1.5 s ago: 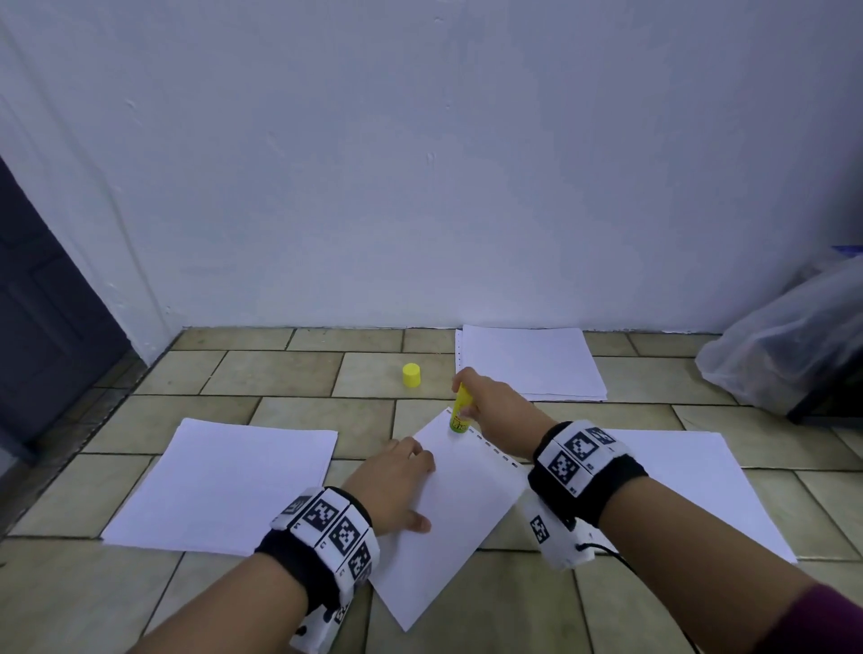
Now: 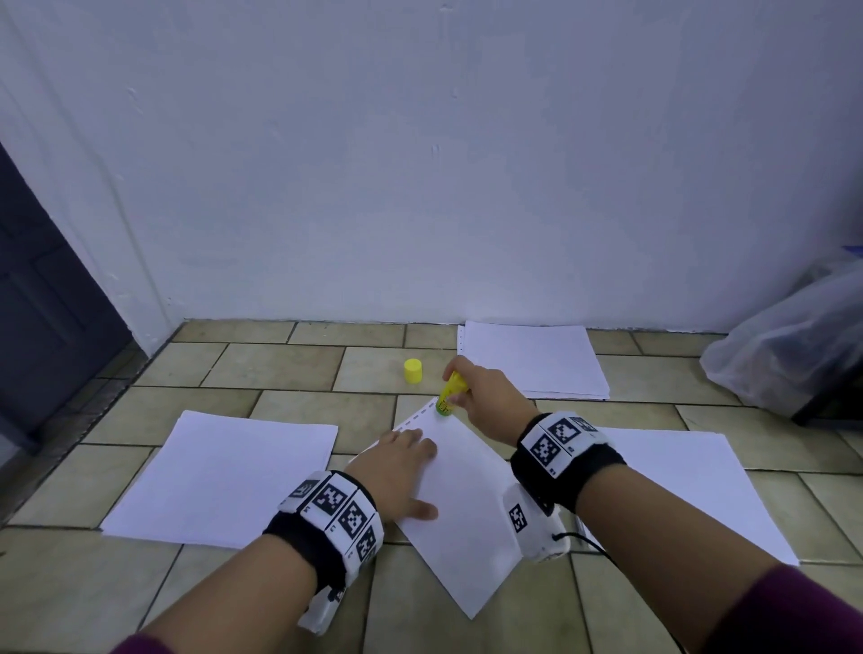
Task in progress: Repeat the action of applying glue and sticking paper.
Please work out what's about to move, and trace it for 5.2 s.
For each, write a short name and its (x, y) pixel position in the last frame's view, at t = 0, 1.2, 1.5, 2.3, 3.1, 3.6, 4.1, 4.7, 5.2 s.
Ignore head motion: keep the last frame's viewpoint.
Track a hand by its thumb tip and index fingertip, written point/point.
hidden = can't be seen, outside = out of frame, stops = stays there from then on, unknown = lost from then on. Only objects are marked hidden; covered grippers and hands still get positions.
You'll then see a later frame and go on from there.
yellow glue stick: (452, 392) (517, 396) (455, 371) (436, 358) stops
white perforated paper sheet: (452, 502) (457, 486) (455, 481) (460, 465) (447, 519) stops
white perforated paper sheet: (688, 488) (688, 488) (688, 488) (688, 488) (688, 488) (667, 484) (544, 465) (480, 461) (482, 461)
left hand: (439, 506)/(436, 445) (423, 492)/(419, 438) (395, 479)/(416, 430) (406, 484)/(406, 432) (415, 509)/(415, 435) (416, 511)/(415, 433) (418, 512)/(414, 434) (420, 513)/(409, 432) (421, 515)/(413, 440)
right hand: (453, 394)/(447, 378) (528, 413)/(507, 396) (442, 394)/(454, 361) (429, 382)/(444, 349) (593, 522)/(603, 449) (608, 459)/(625, 472) (491, 426)/(499, 431) (422, 448)/(440, 439) (416, 458)/(435, 444)

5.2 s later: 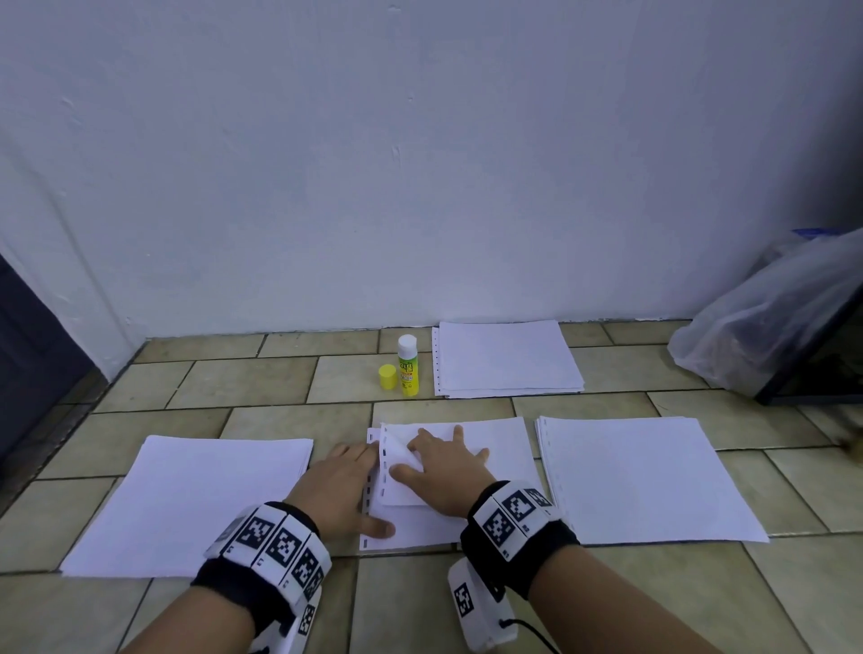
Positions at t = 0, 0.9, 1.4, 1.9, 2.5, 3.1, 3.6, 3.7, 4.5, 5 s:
white perforated paper sheet: (456, 467) (452, 470) (448, 474) (448, 476) (449, 482) (452, 481) (448, 483) stops
left hand: (402, 524)/(391, 447) (396, 513)/(395, 448) (380, 528)/(384, 453) (379, 529)/(380, 446) (371, 539)/(378, 446) (373, 537)/(378, 446) (365, 545)/(378, 448) (358, 549)/(375, 449) stops
right hand: (394, 466)/(414, 449) (387, 477)/(409, 440) (383, 487)/(398, 442) (385, 499)/(398, 442) (397, 523)/(402, 442) (395, 517)/(407, 437) (397, 523)/(405, 442) (398, 523)/(404, 442) (406, 534)/(405, 442) (406, 535)/(405, 443)

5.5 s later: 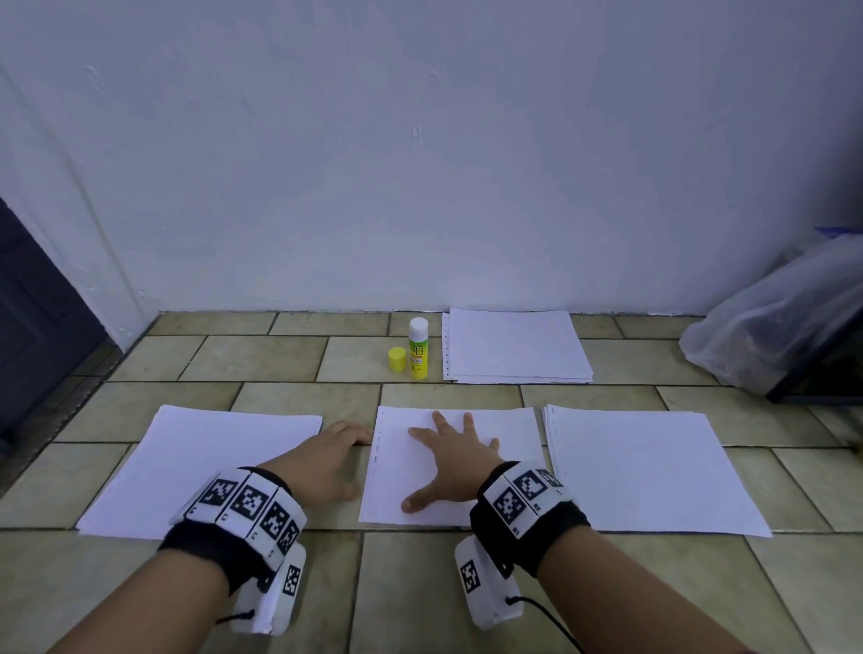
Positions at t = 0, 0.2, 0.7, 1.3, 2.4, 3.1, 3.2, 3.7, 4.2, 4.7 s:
white perforated paper sheet: (454, 464) (455, 462) (452, 463) (451, 460) (448, 460) (441, 480) (424, 491) (427, 501) (435, 496) (444, 499)
left hand: (357, 486)/(378, 432) (346, 474)/(376, 431) (347, 482)/(380, 434) (377, 486)/(375, 439) (369, 483)/(386, 409) (372, 440)/(387, 433) (404, 468)/(435, 442) (404, 497)/(394, 442) (405, 507)/(382, 410) (404, 502)/(382, 414)
right hand: (404, 510)/(411, 425) (404, 504)/(412, 424) (400, 503)/(409, 422) (402, 481)/(410, 422) (432, 466)/(437, 416) (463, 478)/(484, 433) (445, 490)/(460, 435) (410, 499)/(417, 434) (419, 497)/(395, 417) (456, 480)/(474, 420)

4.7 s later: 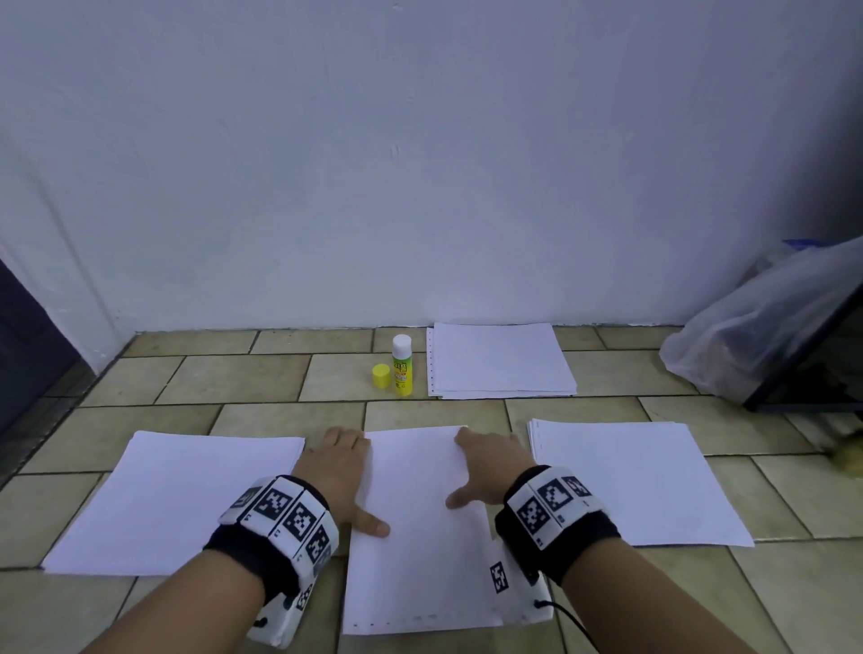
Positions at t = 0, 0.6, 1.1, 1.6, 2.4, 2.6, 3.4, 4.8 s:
white perforated paper sheet: (430, 519) (422, 525) (413, 507) (419, 507) (424, 520) (424, 517) (426, 489) (463, 467)
left hand: (389, 525)/(366, 434) (390, 538)/(377, 462) (409, 528)/(365, 435) (419, 514)/(367, 436) (419, 552)/(397, 445) (403, 561)/(392, 442) (384, 515)/(386, 456) (389, 522)/(357, 430)
right hand: (442, 499)/(459, 437) (378, 534)/(387, 469) (404, 508)/(395, 440) (460, 504)/(476, 432) (406, 508)/(400, 445) (407, 507)/(409, 435) (443, 560)/(436, 461) (529, 477)/(503, 445)

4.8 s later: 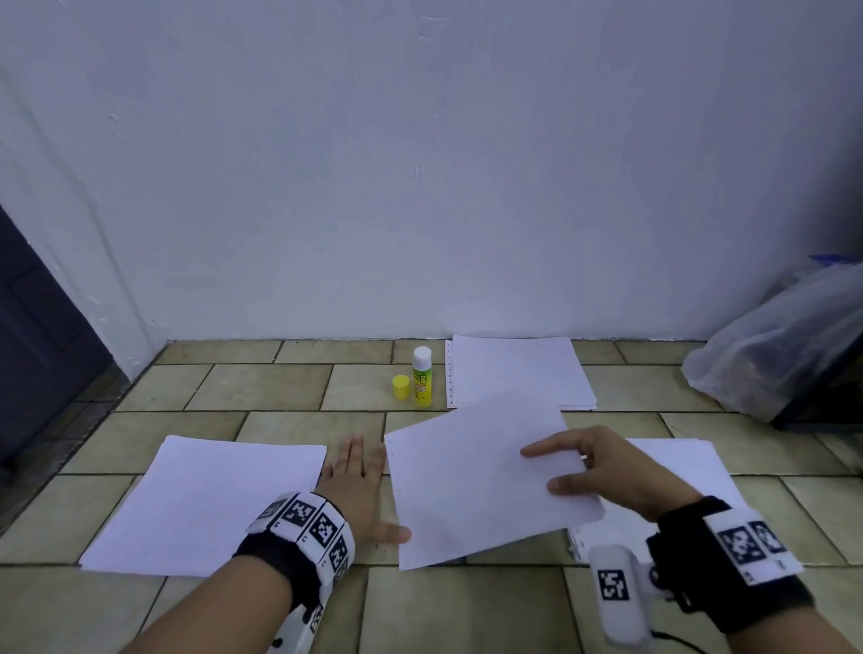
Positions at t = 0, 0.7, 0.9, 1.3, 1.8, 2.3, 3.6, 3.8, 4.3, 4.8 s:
yellow glue stick: (422, 376) (422, 376) (422, 376) (422, 376) (422, 376) (422, 376) (422, 376) (422, 376) (428, 376) (496, 381)
white perforated paper sheet: (483, 479) (522, 332) (514, 360) (511, 370) stops
white perforated paper sheet: (212, 503) (212, 503) (212, 503) (212, 503) (212, 503) (212, 503) (412, 497) (415, 497) (416, 495) (429, 493)
left hand: (408, 533)/(377, 440) (407, 538)/(379, 441) (408, 538)/(380, 441) (408, 537)/(380, 442) (410, 538)/(379, 442) (356, 504)/(325, 418) (430, 529)/(463, 478) (438, 534)/(459, 470) (438, 533)/(454, 474) (468, 513)/(464, 451)
right hand: (549, 491)/(523, 458) (569, 348)/(557, 325) (560, 369)/(542, 347) (545, 384)/(539, 365) (526, 446)/(554, 386) (520, 545)/(561, 458) (556, 436)/(569, 451) (477, 410)/(484, 402) (424, 380)/(430, 378) (489, 385)/(495, 360)

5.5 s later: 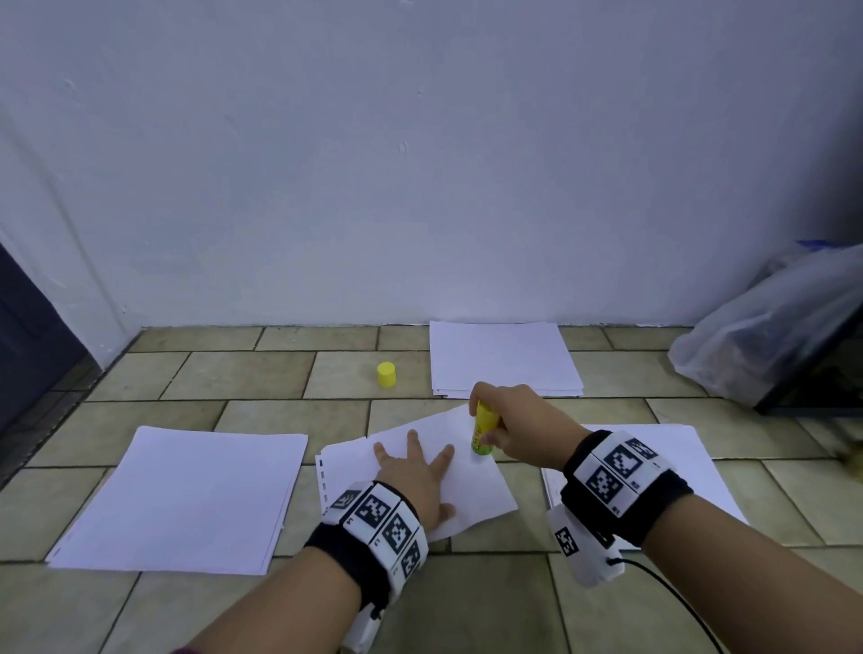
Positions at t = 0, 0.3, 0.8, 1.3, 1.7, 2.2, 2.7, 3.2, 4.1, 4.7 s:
yellow glue stick: (484, 426) (504, 464) (523, 427) (509, 405) (453, 385) (462, 416) (520, 460) (505, 412) (496, 438) (490, 421)
white perforated paper sheet: (413, 481) (414, 482) (398, 497) (423, 514) (433, 490) (434, 492) (429, 498) (425, 482) (416, 488) (415, 523)
left hand: (451, 506)/(448, 443) (448, 503)/(438, 455) (436, 498)/(437, 472) (432, 522)/(418, 454) (433, 508)/(410, 451) (431, 510)/(412, 446) (432, 514)/(421, 443) (433, 517)/(449, 450) (421, 530)/(443, 458) (427, 530)/(411, 472)
right hand: (480, 433)/(472, 411) (497, 471)/(483, 446) (523, 417)/(507, 386) (509, 388)/(515, 385) (457, 388)/(453, 367) (462, 415)/(452, 400) (513, 451)/(502, 431) (504, 390)/(515, 397) (494, 438)/(480, 419) (496, 396)/(487, 391)

